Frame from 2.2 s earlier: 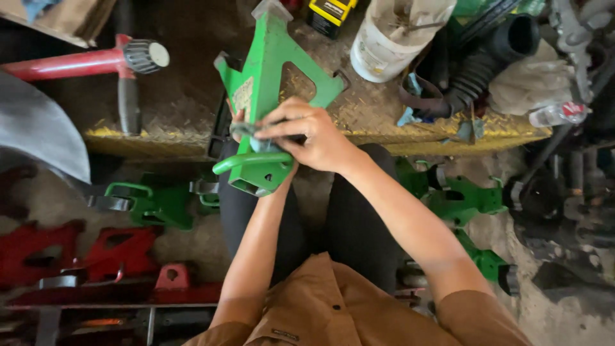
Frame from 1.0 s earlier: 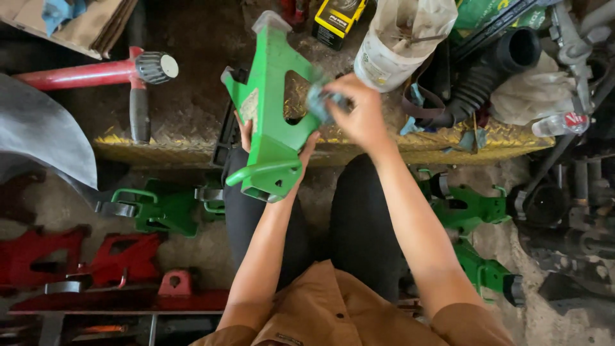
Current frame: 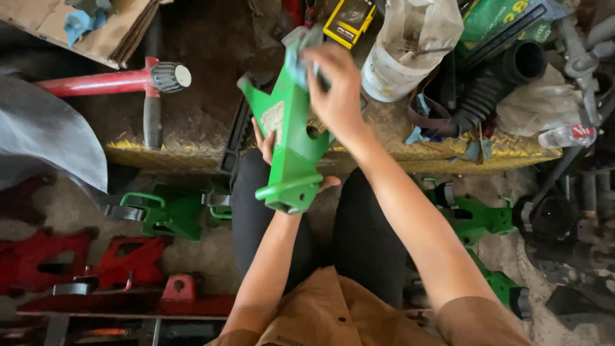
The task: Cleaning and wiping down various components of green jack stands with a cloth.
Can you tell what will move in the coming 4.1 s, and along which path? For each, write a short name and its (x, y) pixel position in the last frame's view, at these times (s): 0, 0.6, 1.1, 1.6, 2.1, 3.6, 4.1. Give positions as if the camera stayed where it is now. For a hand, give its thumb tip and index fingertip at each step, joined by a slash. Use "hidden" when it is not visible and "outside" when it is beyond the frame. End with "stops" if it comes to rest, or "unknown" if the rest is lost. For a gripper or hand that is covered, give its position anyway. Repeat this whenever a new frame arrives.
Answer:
small blue-grey cloth: (303, 60) (332, 124) (350, 108) (338, 90) (327, 71) (317, 134) (308, 200)
left hand: (339, 179)/(285, 133) (332, 165)/(281, 125) (342, 181)/(280, 139) (338, 174)/(276, 136) (340, 170)/(283, 134) (314, 164)/(271, 132) (321, 152)/(279, 139)
right hand: (309, 72)/(306, 60) (324, 146)/(324, 132) (356, 115)/(355, 101) (344, 102)/(338, 89) (334, 90)/(329, 74) (332, 149)/(320, 130) (303, 193)/(302, 174)

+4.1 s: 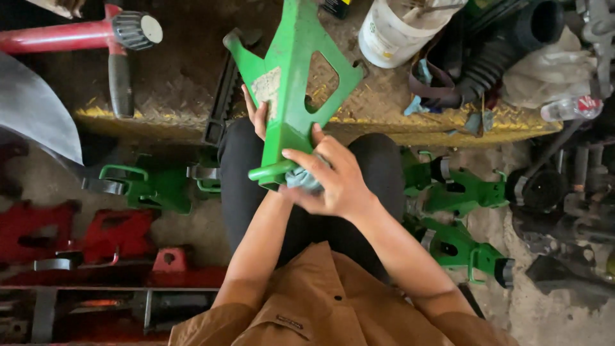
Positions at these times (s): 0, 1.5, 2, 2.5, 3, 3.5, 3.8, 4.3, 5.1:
green jack stand base: (291, 88) (274, 82) (275, 96) (290, 102) (283, 91) (303, 92) (294, 89) (291, 81) (296, 91)
small blue-grey cloth: (304, 177) (271, 139) (296, 161) (323, 142) (307, 130) (311, 166) (315, 163) (286, 171) (317, 151)
left hand: (319, 122)/(271, 105) (302, 111)/(261, 104) (311, 114)/(261, 112) (318, 122)/(262, 112) (301, 127)/(261, 111) (331, 121)/(285, 111) (324, 115)/(284, 105) (325, 117)/(272, 106) (322, 116)/(283, 108)
right hand: (298, 169)/(297, 148) (247, 205)/(274, 151) (280, 200)/(300, 168) (333, 155)/(333, 141) (302, 138)/(294, 129) (311, 167)/(298, 153) (319, 178)/(315, 146) (280, 185)/(268, 166) (327, 150)/(316, 153)

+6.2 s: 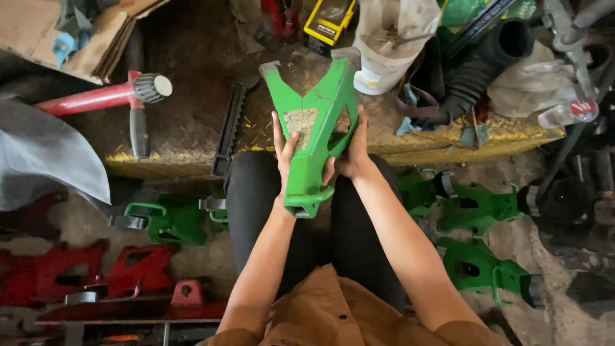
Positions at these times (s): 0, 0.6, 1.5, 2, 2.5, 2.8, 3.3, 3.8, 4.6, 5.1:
green jack stand base: (313, 130) (333, 139) (331, 103) (337, 107) (353, 119) (352, 117) (357, 116) (350, 123) (342, 134) (352, 119)
small blue-grey cloth: hidden hidden hidden (360, 139) hidden hidden hidden hidden (378, 118) (368, 117)
left hand: (332, 155)/(304, 132) (334, 167)/(365, 155) (328, 153)/(361, 96) (339, 146)/(355, 91) (339, 159)/(380, 109) (344, 162)/(376, 109) (350, 158)/(369, 123) (337, 156)/(326, 125) (326, 157)/(343, 156) (347, 163)/(357, 160)
right hand: (364, 107)/(324, 108) (319, 135)/(314, 123) (337, 128)/(314, 131) (375, 112)/(337, 127) (382, 114)/(345, 112) (384, 115)/(350, 110) (388, 124)/(360, 118) (383, 121)/(347, 126) (371, 118)/(373, 107) (375, 114)/(374, 112)

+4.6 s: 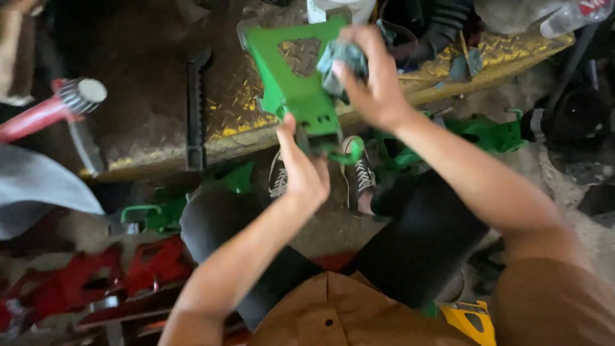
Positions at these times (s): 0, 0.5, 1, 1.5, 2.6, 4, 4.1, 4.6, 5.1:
green jack stand base: (300, 86) (313, 63) (328, 64) (319, 58) (315, 64) (317, 62) (318, 62) (316, 58) (315, 64)
small blue-grey cloth: (342, 65) (330, 63) (359, 17) outside outside (322, 78) (348, 37) outside outside
left hand: (282, 118)/(305, 112) (307, 124)/(320, 117) (314, 122)/(326, 115) (310, 109)/(331, 107) (312, 107)/(323, 105) (315, 110)/(326, 108) (316, 110)/(327, 108) (315, 105)/(326, 104) (316, 113)/(323, 113)
right hand: (333, 66)/(336, 50) (339, 59)/(337, 56) (359, 29)/(358, 21) outside outside (332, 75)/(316, 63) (351, 41)/(340, 33) outside outside

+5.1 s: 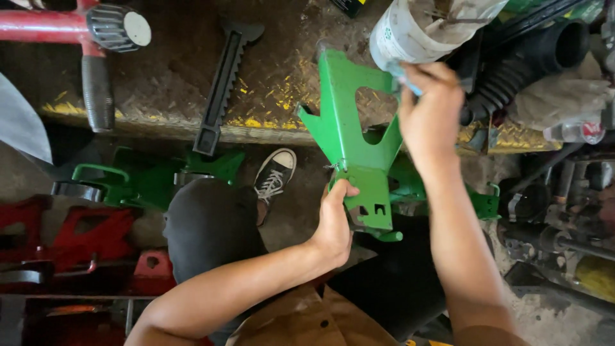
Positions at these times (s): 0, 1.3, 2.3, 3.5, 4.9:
green jack stand base: (357, 139) (367, 131) (339, 132) (340, 131) (334, 131)
small blue-grey cloth: (404, 79) (452, 75) (386, 98) (399, 105) (409, 74)
left hand: (350, 187)/(354, 184) (347, 192)/(359, 181) (320, 180)/(340, 176) (318, 186)/(336, 183) (313, 181)/(335, 179)
right hand: (407, 84)/(402, 63) (461, 74)/(463, 56) (393, 101)/(383, 85) (382, 139)/(378, 117) (401, 83)/(399, 69)

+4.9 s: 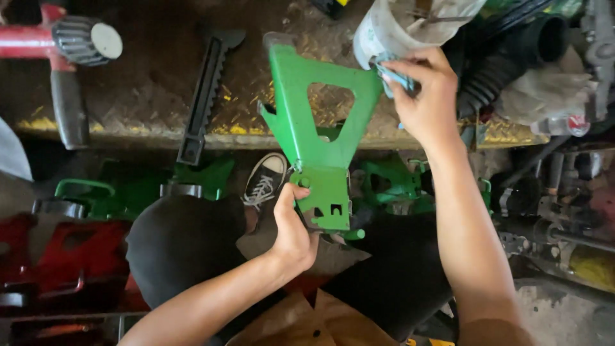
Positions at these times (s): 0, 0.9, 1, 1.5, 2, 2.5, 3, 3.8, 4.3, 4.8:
green jack stand base: (320, 136) (317, 136) (318, 135) (324, 139) (342, 139) (348, 154) (348, 139) (330, 105) (325, 109) (323, 113)
small blue-grey cloth: (392, 77) (340, 76) (340, 68) (306, 55) (295, 56) (292, 93) (333, 135) (314, 112) (338, 96) (355, 51)
left hand: (301, 188)/(324, 185) (303, 186)/(324, 182) (303, 185)/(321, 182) (309, 180)/(328, 179) (317, 179)/(332, 176) (318, 172)/(347, 170) (308, 157)/(341, 142) (312, 139)/(334, 137) (333, 153)/(321, 145) (329, 148)/(321, 141)
right hand: (385, 86)/(382, 72) (343, 93)/(336, 79) (342, 89)/(334, 73) (307, 92)/(302, 65) (267, 125)/(288, 61) (287, 143)/(291, 93) (318, 145)/(348, 146) (328, 141)/(313, 131) (316, 102)/(322, 93) (369, 27)/(367, 15)

